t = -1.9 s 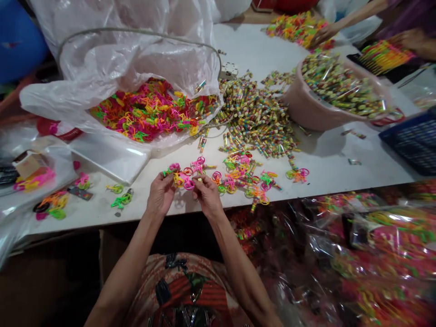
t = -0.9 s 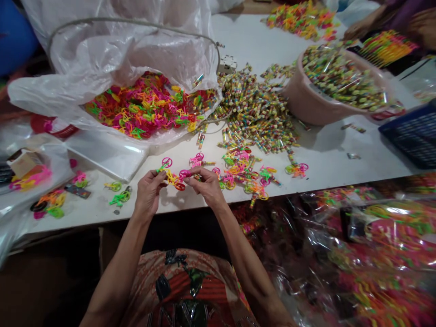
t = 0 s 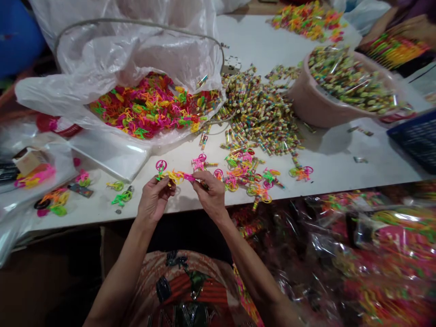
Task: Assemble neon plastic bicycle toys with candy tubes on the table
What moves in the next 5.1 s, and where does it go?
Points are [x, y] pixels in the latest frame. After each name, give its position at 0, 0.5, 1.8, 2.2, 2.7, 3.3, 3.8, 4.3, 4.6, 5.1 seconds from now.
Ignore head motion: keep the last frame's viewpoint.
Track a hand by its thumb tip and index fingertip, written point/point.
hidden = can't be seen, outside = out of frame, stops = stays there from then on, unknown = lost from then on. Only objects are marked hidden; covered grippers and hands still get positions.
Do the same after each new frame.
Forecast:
yellow toy bicycle with magenta wheel: [168, 174] [170, 175] [168, 178] [165, 166] [166, 160] stops
pink toy bicycle with red wheel: [188, 178] [186, 177] [179, 176] [184, 179] [178, 176] [206, 180] [211, 182] [214, 185] [223, 182] [218, 179]
pink toy bicycle with candy tube: [200, 163] [200, 163] [200, 163] [200, 163] [200, 163] [200, 163] [200, 163] [200, 163] [200, 163] [211, 164]
small candy tube: [203, 184] [199, 184] hidden [201, 180] [198, 177] [214, 184] [217, 184] [221, 185] hidden hidden
left hand: [172, 176]/[167, 179] [172, 178]/[166, 178] [176, 180]/[169, 177] [173, 178]/[167, 163] [184, 177]/[182, 178] [211, 183]/[205, 181] [216, 185]/[210, 182] [220, 188]/[214, 187] [227, 187]/[221, 185] [226, 180]/[216, 159]
right hand: [192, 179]/[189, 181] [192, 178]/[189, 181] [186, 180]/[184, 180] [188, 180]/[191, 182] [194, 181]/[198, 172] [215, 182]/[215, 179] [219, 178]/[218, 176] [223, 176]/[224, 176] [231, 174]/[231, 172] [261, 183]/[276, 175]

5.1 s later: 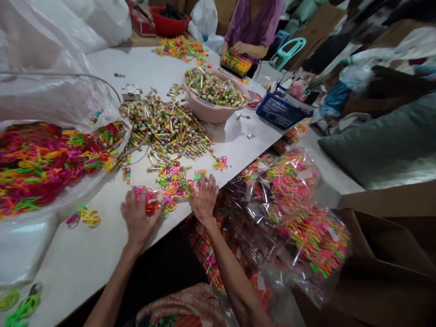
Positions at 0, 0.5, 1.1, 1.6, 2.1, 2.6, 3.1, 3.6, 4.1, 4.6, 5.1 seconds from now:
yellow toy bicycle with magenta wheel: [84, 217] [84, 217] [86, 216] [101, 221] [99, 227] [122, 224] [122, 228] [122, 225] [136, 219] hidden hidden
pile of assembled bicycle toys: [177, 184] [190, 175] [182, 180] stops
small candy tube: hidden hidden [140, 182] [128, 212] [134, 212] [130, 220] [129, 225] [130, 225] [142, 221] hidden hidden
left hand: [160, 203]/[144, 187] [194, 185]/[181, 170] [76, 215]/[73, 216] [96, 221]/[104, 209] [111, 226]/[101, 224] [118, 220]/[119, 217] [119, 221]/[121, 221] [116, 218]/[122, 224] [127, 215]/[136, 219] [109, 215]/[113, 212] [52, 178]/[55, 168]
right hand: [192, 188]/[201, 175] [177, 153]/[178, 148] [135, 182]/[137, 183] [132, 214]/[132, 214] [129, 217]/[131, 214] [128, 219]/[132, 218] [130, 224]/[134, 221] [129, 226]/[133, 221] [141, 215]/[144, 214] [161, 166]/[158, 167] [151, 168]/[149, 167]

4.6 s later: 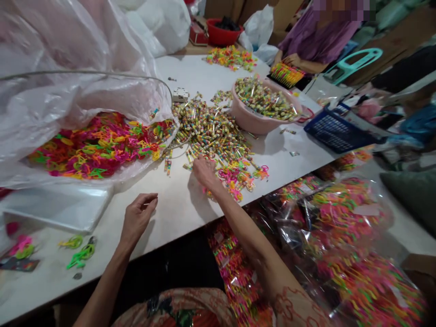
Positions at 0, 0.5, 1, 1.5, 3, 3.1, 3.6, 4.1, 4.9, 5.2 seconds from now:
pink toy bicycle with yellow wheel: hidden hidden hidden [120, 195] [148, 213] [149, 212] [151, 213] [150, 212] [149, 218] [159, 223]
lime and yellow toy bicycle: hidden hidden hidden hidden [159, 203] [159, 201] [161, 205] [160, 207] [165, 195] [165, 195]
few small candy tubes: hidden [188, 154] [175, 170] [166, 193] [170, 202] [170, 203] [167, 198] [166, 200] [168, 208] [176, 211]
left hand: [157, 198]/[158, 196] [120, 157]/[122, 149] [125, 168]/[127, 165] [120, 193]/[111, 190] [150, 210]/[143, 208] [150, 209]/[142, 206] [144, 214]/[149, 209] [144, 214]/[145, 211] [153, 217]/[150, 211] [161, 224]/[160, 215]
right hand: [201, 166]/[196, 166] [191, 165]/[188, 164] [171, 172]/[170, 172] [164, 193]/[164, 192] [155, 206]/[156, 204] [158, 206]/[156, 203] [158, 207]/[164, 204] [156, 213]/[162, 209] [159, 215]/[159, 212] [167, 218]/[168, 213]

